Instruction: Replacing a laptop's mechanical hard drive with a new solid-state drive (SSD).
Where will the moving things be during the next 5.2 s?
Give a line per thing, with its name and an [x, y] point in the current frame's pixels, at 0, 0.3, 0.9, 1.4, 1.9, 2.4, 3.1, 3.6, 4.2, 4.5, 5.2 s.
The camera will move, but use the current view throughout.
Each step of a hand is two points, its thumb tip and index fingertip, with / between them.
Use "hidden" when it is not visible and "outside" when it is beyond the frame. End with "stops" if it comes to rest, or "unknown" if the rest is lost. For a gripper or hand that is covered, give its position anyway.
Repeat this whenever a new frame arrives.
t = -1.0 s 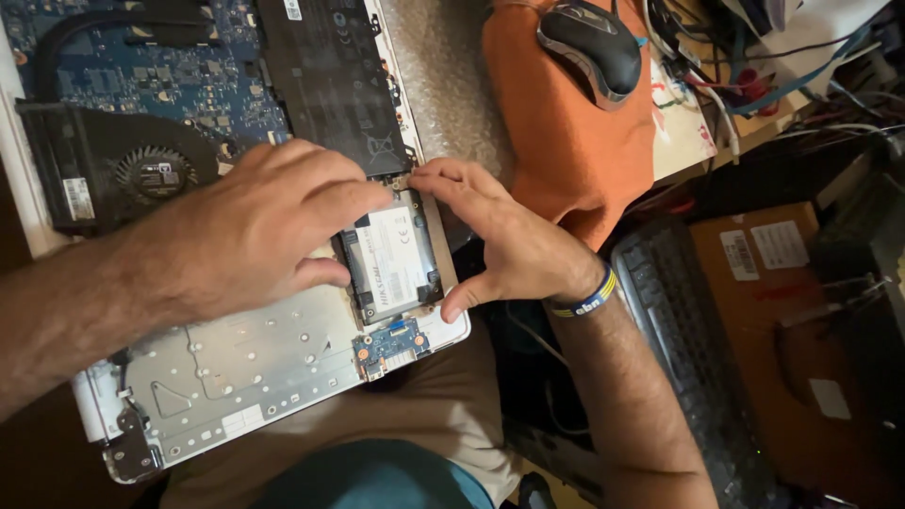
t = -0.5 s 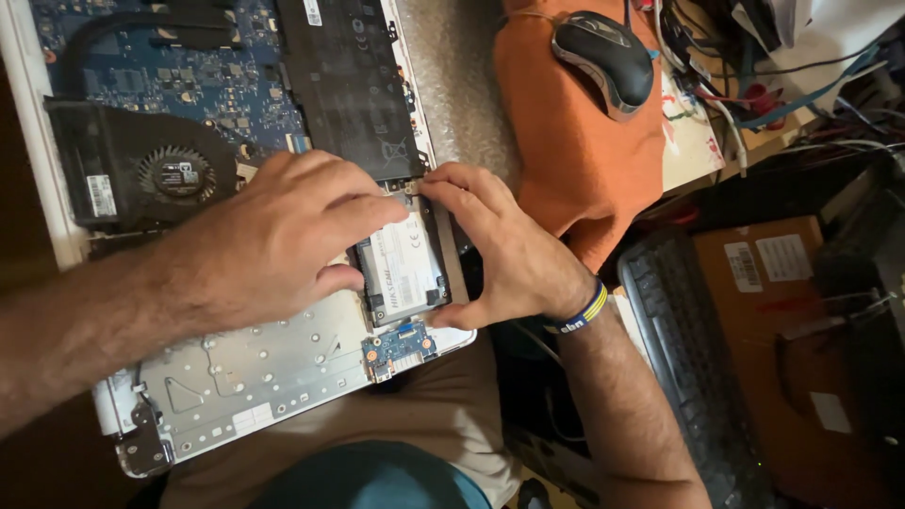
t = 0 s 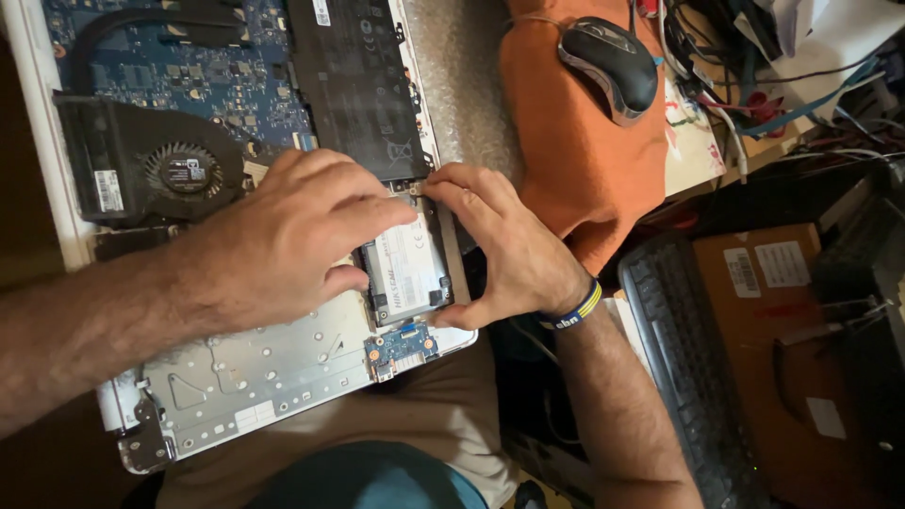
left hand: [358, 295]/[407, 214] [345, 268]/[378, 203] [362, 228]/[330, 230] [350, 248]/[345, 210] [358, 259]/[355, 210] [365, 292]/[362, 201] [355, 273]/[333, 235] [339, 220]/[308, 239] [343, 226]/[317, 229] [339, 228]/[320, 231] [330, 194]/[325, 209]
right hand: [424, 327]/[423, 189] [426, 325]/[421, 187] [420, 324]/[417, 186] [422, 324]/[416, 183] [421, 320]/[420, 183] [420, 322]/[422, 183] [419, 327]/[407, 189] [435, 224]/[435, 199] [431, 223]/[440, 232] stops

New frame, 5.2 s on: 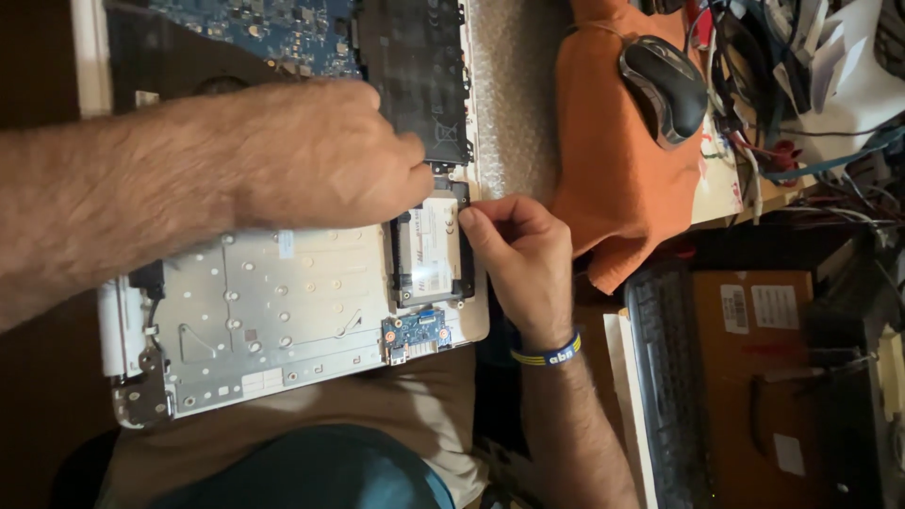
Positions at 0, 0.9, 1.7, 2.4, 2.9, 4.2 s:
SSD with white label in black caddy: [430, 246] [432, 242] [438, 243] [433, 241] [430, 243] [450, 246]
left hand: [376, 164]/[369, 178] [359, 162]/[355, 180] [394, 197]/[366, 221] [400, 201]/[364, 217] [399, 203]/[359, 219] [457, 199]/[464, 190]
right hand: [467, 214]/[474, 218] [466, 211]/[474, 221] [480, 207]/[481, 189] [476, 207]/[476, 191] [467, 204]/[477, 216] [498, 272]/[490, 274]

